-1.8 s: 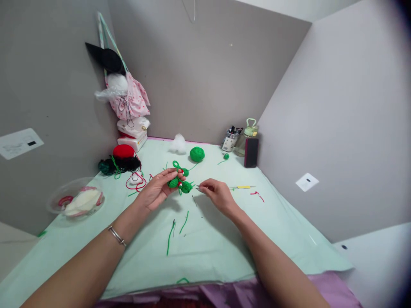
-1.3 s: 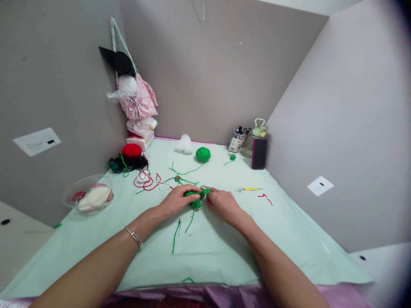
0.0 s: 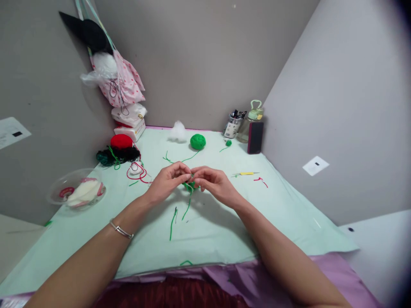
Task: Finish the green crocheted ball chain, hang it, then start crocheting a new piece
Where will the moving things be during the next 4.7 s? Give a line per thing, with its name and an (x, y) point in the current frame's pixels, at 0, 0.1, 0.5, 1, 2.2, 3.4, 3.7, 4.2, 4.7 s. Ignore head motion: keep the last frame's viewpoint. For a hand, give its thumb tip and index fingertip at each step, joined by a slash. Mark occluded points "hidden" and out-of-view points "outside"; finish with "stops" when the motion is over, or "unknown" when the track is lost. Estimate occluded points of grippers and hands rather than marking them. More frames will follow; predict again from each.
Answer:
left hand: (192, 175)/(190, 175) (191, 174)/(188, 175) (190, 172)/(187, 170) (194, 176)/(199, 179) (196, 175)/(200, 176) (193, 180)/(202, 166) (194, 180)/(202, 166) (193, 180)/(203, 166) (195, 182)/(204, 163)
right hand: (195, 180)/(194, 182) (194, 180)/(195, 183) (201, 172)/(204, 175) (195, 176)/(197, 176) (201, 170)/(201, 170) (197, 174)/(198, 180) stops

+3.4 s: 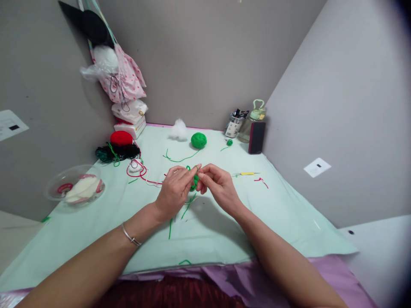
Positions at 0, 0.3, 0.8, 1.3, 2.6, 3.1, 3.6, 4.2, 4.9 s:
left hand: (194, 179)/(204, 165) (194, 179)/(203, 165) (194, 179)/(204, 165) (195, 181)/(206, 162) (191, 181)/(202, 171) (191, 181)/(200, 173) (190, 181)/(200, 172) (194, 175)/(194, 176) (191, 176)/(189, 179)

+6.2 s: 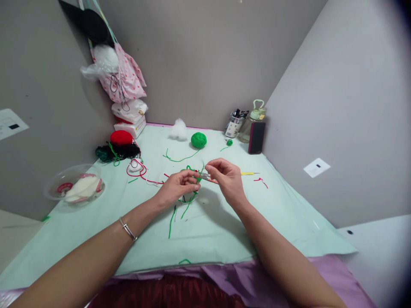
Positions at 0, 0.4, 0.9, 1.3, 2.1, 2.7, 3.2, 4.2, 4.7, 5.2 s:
green crocheted ball chain: (193, 180) (193, 180) (193, 180) (192, 178) (196, 177) (196, 185) (200, 179) (199, 186) (199, 187) (197, 183)
small red and green crocheted piece: hidden hidden (198, 184) (212, 186) (203, 191) (206, 192) (210, 186) (208, 191) (208, 193) (209, 188)
left hand: (202, 187)/(200, 178) (203, 189)/(202, 181) (183, 164)/(184, 164) (187, 176)/(188, 166) (188, 170)/(194, 167) (194, 174)/(199, 172) (193, 177)/(190, 175) (201, 186)/(199, 183) (200, 184)/(203, 186) (199, 180)/(202, 184)
right hand: (205, 167)/(207, 170) (206, 167)/(206, 170) (207, 165)/(206, 169) (208, 163)/(206, 164) (200, 172)/(195, 169) (198, 177)/(196, 179) (206, 167)/(207, 169) stops

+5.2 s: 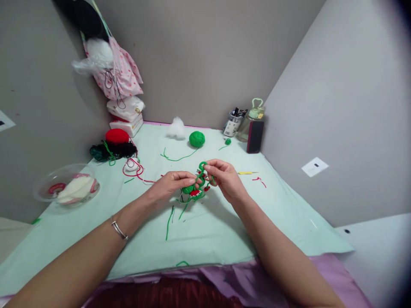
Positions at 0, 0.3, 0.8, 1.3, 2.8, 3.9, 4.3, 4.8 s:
green crocheted ball chain: (195, 185) (194, 186) (191, 187) (191, 188) (188, 185) (189, 192) (188, 197) (187, 187)
small red and green crocheted piece: (207, 188) (205, 190) (201, 193) (200, 197) (198, 185) (193, 194) (194, 202) (193, 180)
left hand: (197, 181)/(200, 184) (196, 179)/(201, 183) (196, 176)/(200, 180) (195, 177)/(200, 180) (194, 176)/(191, 181) (197, 187)/(194, 183) (199, 191)/(194, 195) (195, 183)/(193, 179)
right hand: (203, 167)/(204, 168) (201, 168)/(202, 170) (205, 165)/(205, 172) (198, 171)/(201, 173) (199, 170)/(196, 171) (202, 167)/(203, 171) (201, 167)/(203, 173) (208, 163)/(208, 165)

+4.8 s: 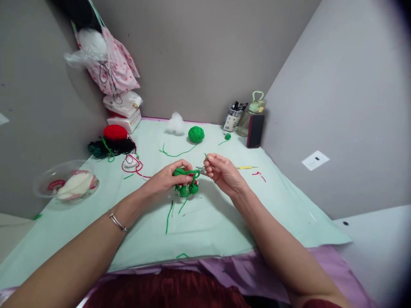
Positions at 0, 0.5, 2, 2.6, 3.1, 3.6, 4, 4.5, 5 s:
small red and green crocheted piece: (192, 175) (188, 165) stops
left hand: (194, 178)/(192, 173) (189, 166)/(190, 162) (192, 170)/(190, 169) (191, 167)/(189, 166) (192, 169)/(189, 172) (195, 171)/(192, 174) (192, 169)/(188, 172) (195, 169)/(193, 170) (192, 167)/(190, 166)
right hand: (207, 157)/(207, 159) (206, 158)/(207, 159) (201, 164)/(202, 164) (200, 167)/(196, 169) (195, 174)/(191, 175) (197, 173)/(195, 179) (191, 179)/(183, 181) (194, 168)/(195, 169) (193, 179)/(191, 179)

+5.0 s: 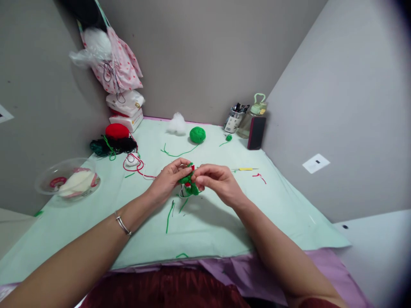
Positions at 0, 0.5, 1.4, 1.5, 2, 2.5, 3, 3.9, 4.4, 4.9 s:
green crocheted ball chain: (189, 183) (189, 182) (188, 181) (188, 182) (188, 182) (188, 182) (189, 181) (189, 192) (187, 190) (186, 188)
small red and green crocheted piece: (193, 168) (191, 166) (191, 166) (191, 166) (192, 166) (193, 168) (194, 168) (200, 182) (198, 179) (196, 176)
left hand: (195, 167)/(192, 167) (194, 166)/(191, 166) (193, 166)/(191, 165) (193, 166)/(191, 166) (194, 169)/(192, 169) (196, 170)/(193, 168) (196, 170)/(190, 169) (202, 179)/(198, 184) (199, 175)/(194, 183) (199, 174)/(194, 181)
right hand: (196, 179)/(194, 180) (204, 166)/(198, 168) (201, 172)/(196, 176) (201, 172)/(196, 176) (200, 172)/(196, 175) (197, 172)/(196, 176) (195, 171)/(197, 173) (196, 174)/(198, 178) (195, 171)/(197, 173) (198, 165)/(200, 169)

